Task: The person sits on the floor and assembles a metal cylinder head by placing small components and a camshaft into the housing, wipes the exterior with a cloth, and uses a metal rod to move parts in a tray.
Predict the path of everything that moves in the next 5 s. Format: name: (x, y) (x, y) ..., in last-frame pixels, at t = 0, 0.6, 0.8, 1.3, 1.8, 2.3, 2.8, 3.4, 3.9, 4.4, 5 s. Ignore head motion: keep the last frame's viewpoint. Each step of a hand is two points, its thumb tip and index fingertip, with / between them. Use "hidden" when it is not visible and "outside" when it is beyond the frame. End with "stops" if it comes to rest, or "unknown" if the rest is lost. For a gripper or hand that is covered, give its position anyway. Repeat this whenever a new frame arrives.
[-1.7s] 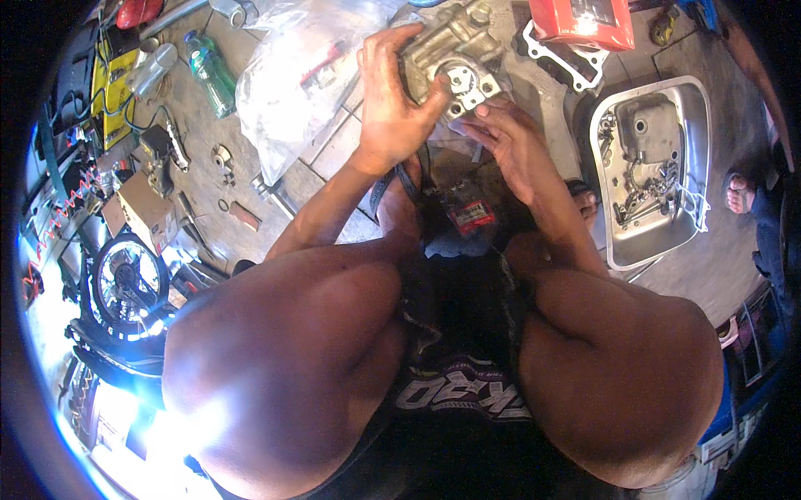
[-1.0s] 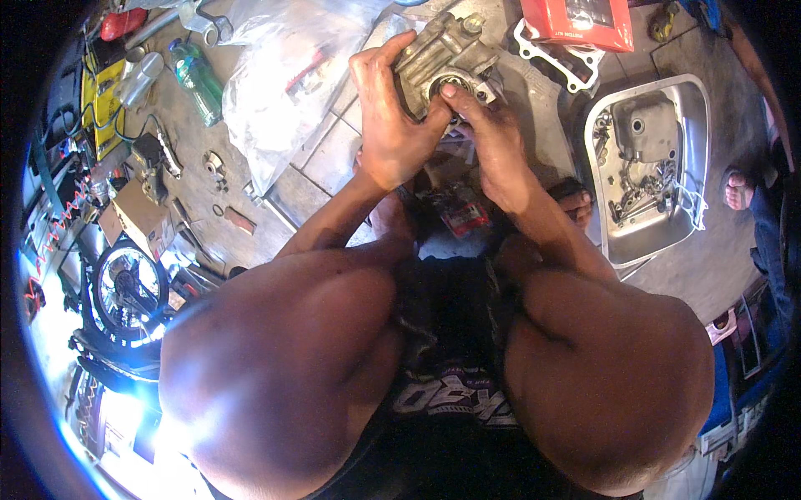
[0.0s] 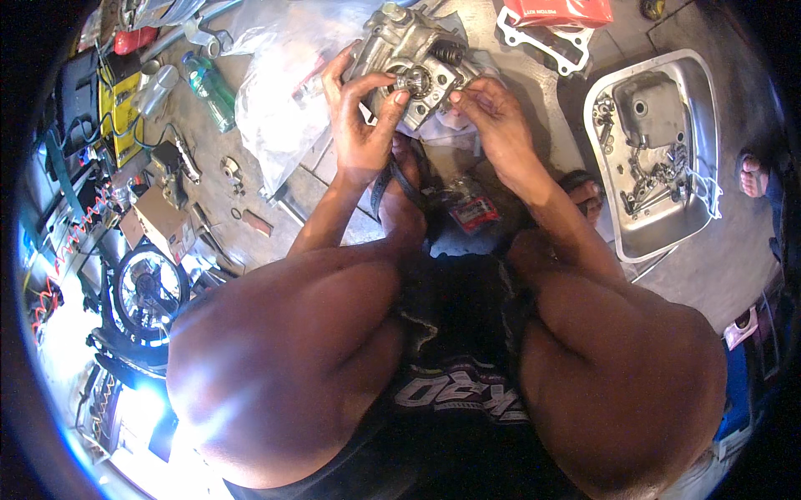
metal cylinder head: (411, 65) (434, 62) (436, 64) (441, 65) (419, 67) (420, 66) (415, 65) (420, 71) (437, 58) stops
small bolt: hidden hidden hidden hidden hidden hidden (611, 125) (607, 134) (478, 120) (470, 122) (465, 100)
left hand: (402, 96)/(388, 76) (435, 97)/(391, 52) (435, 100)/(396, 57) (424, 97)/(401, 59) (401, 97)/(389, 66) (399, 90)/(404, 66) (397, 91)/(396, 73) (409, 97)/(416, 78) (449, 121)/(453, 102) (455, 133)/(457, 118) (450, 115)/(450, 93)
right hand: (452, 96)/(455, 95) (466, 118)/(465, 87) (467, 124)/(469, 91) (448, 133)/(453, 75) (450, 157)/(445, 137) (626, 181)/(629, 171) (611, 137)/(616, 132) (606, 140)/(602, 127) (494, 131)/(491, 114) (476, 131)/(475, 111) (476, 120)/(476, 93)

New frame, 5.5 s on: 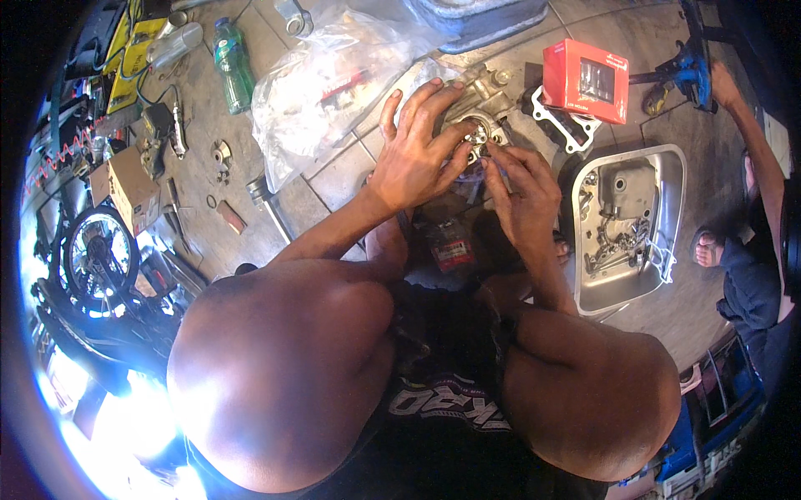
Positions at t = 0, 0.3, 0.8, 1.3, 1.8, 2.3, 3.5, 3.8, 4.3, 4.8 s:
right hand: (490, 166)/(493, 147) (488, 165)/(494, 148) (488, 163)/(497, 148) (483, 162)/(496, 151) (483, 162)/(498, 154) (490, 160)/(500, 148) (490, 156)/(497, 150) (493, 157)/(503, 153) (488, 161)/(500, 150) (536, 238)/(546, 234)

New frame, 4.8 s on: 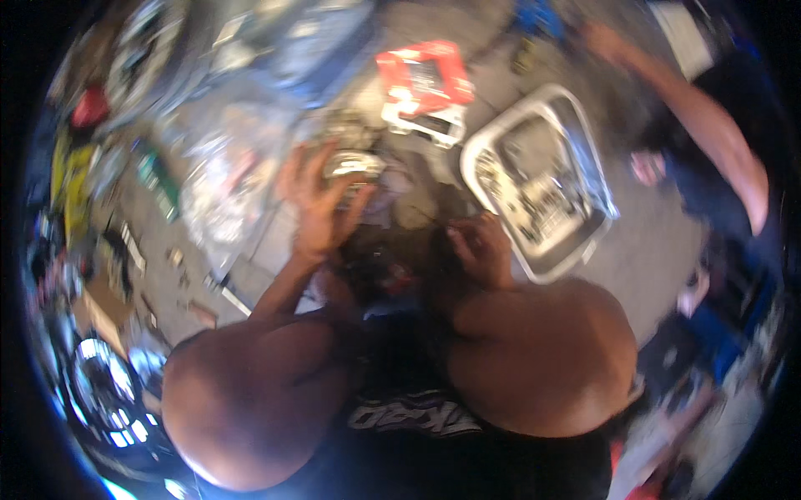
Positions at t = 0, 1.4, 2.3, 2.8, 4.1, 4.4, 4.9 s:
metal cylinder head: (350, 152) (343, 156) (352, 169) stops
T-handle socket wrench: hidden (682, 282) (456, 119) (425, 137) (359, 257) (341, 257) (309, 249)
left hand: (363, 190)/(357, 179) (368, 187)/(366, 181) (371, 188)/(388, 154) (372, 192)/(384, 162) (355, 271)/(428, 212) (355, 276)/(428, 234) (350, 277)/(428, 198)
right hand: (452, 231)/(458, 224) (717, 297)/(726, 296) (612, 58)/(609, 3) (412, 147)/(484, 40) (356, 357)/(317, 282) (316, 362)/(304, 313) (283, 395)/(224, 302)

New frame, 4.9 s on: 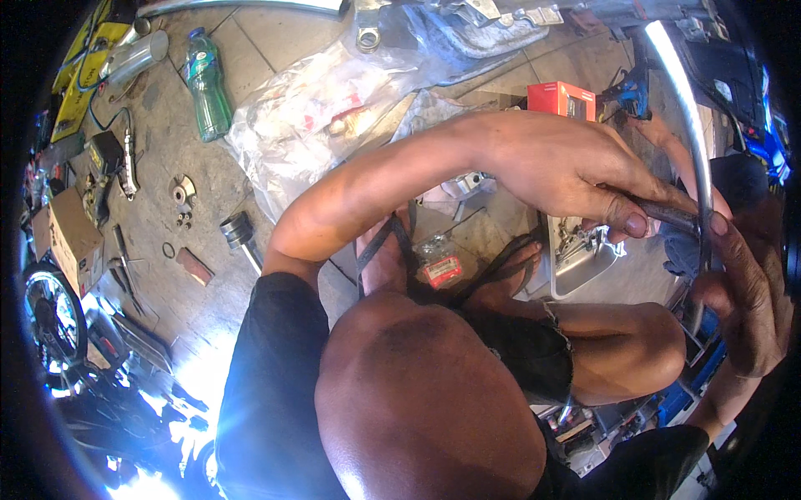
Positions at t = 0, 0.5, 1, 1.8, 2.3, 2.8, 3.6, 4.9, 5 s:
metal cylinder head: (468, 156) (468, 156) (468, 156) (477, 156) (467, 159) (468, 157) (454, 169) (441, 179) (430, 173)
T-handle socket wrench: (657, 212) (655, 226) (659, 241) (575, 211) (557, 240) (547, 252) (483, 199) (609, 329) (597, 308)
left hand: (630, 239)/(680, 210) (636, 257)/(674, 227) (632, 262)/(663, 240) (501, 142)/(520, 128) (499, 148)/(507, 132) (496, 149)/(499, 132) (468, 158)/(472, 140) (445, 173)/(451, 151) (433, 167)/(441, 147)
right hand: (681, 292)/(699, 223) (683, 281)/(711, 225) (670, 281)/(710, 234) (644, 331)/(650, 322) (672, 410)/(654, 380) (646, 411)/(633, 396) (603, 307)/(591, 298) (616, 374)/(597, 381) (626, 369)/(598, 370)

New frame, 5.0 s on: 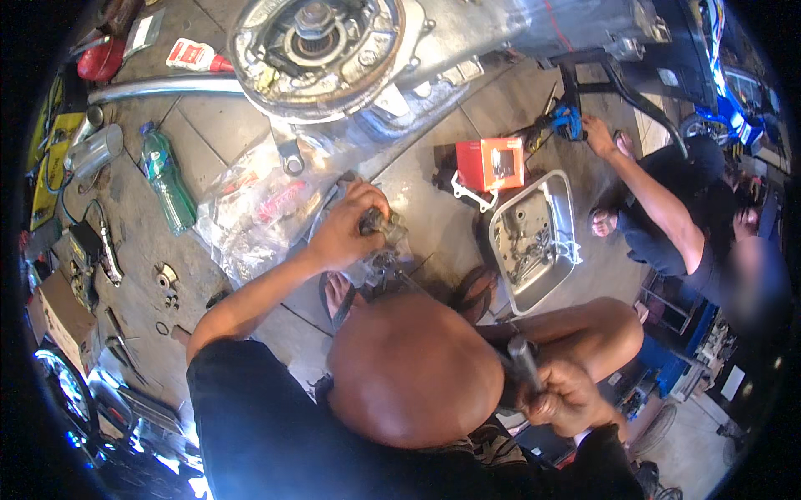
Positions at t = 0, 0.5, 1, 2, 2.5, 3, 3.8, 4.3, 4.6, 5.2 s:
metal cylinder head: (378, 240) (377, 240) (380, 237) (366, 232) (362, 232) (368, 233) (351, 228) (332, 254) (304, 273) (308, 269)
T-handle socket wrench: (519, 356) (583, 325) (607, 335) (555, 318) (552, 316) (554, 325) stops
grey cloth rag: (340, 200) (340, 200) (340, 200) (340, 200) (340, 200) (340, 200) (340, 200) (403, 239) (445, 242) (414, 261)
left hand: (379, 238)/(383, 220) (375, 227)/(380, 207) (374, 231)/(378, 208) (372, 264)/(372, 250) (379, 268)/(366, 251) (375, 252)/(355, 223) (359, 238)/(332, 203) (308, 252)/(316, 234) (267, 271)/(286, 248) (363, 304)/(357, 278)
right hand: (544, 405)/(529, 403) (657, 355)/(648, 346) (622, 327)/(622, 328) (591, 309)/(593, 308) (592, 303)/(596, 302) (595, 294)/(600, 293) (523, 276)/(531, 270) (405, 255)/(408, 240) (461, 270)/(463, 258) (435, 274)/(433, 259)

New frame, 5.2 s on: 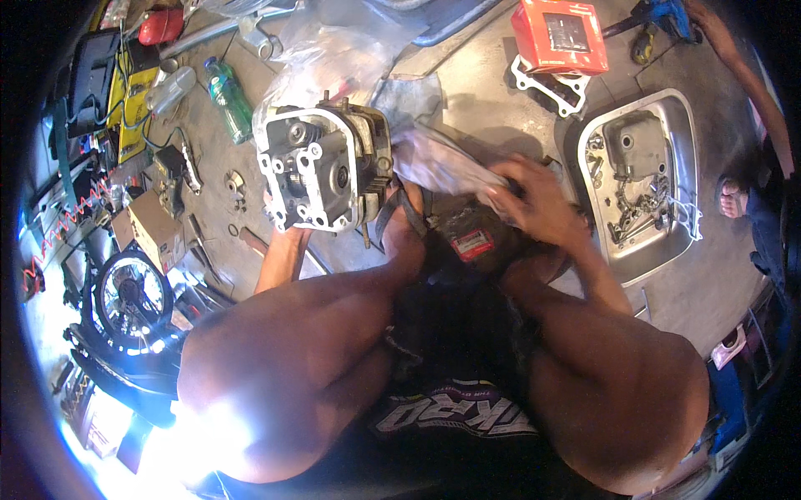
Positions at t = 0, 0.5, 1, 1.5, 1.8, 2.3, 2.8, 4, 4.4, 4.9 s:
metal cylinder head: (325, 166) (319, 174) (319, 175) (442, 161) (478, 155) (474, 159) (476, 151) (478, 149) (480, 149) (471, 150)
grey cloth rag: (448, 162) (629, 288) (473, 125) (467, 83) stops
small metal shaft pin: hidden hidden hidden hidden hidden hidden hidden (634, 244) (616, 232) (534, 191)
left hand: (364, 206)/(376, 178) (392, 326)/(400, 266) (398, 213)/(401, 172) (410, 150)/(412, 119) (446, 153)/(453, 131) (441, 158)/(448, 144) (427, 162)/(424, 144) (447, 161)/(455, 141) (452, 150)/(456, 134) (441, 176)/(435, 162)
right hand: (495, 193)/(497, 175) (522, 257)/(524, 239) (549, 236)/(543, 209) (529, 175)/(518, 153) (520, 135)/(510, 121) (511, 137)/(509, 123) (506, 137)/(510, 130) (631, 243)/(633, 239) (620, 232)/(625, 226) (537, 199)/(539, 188)

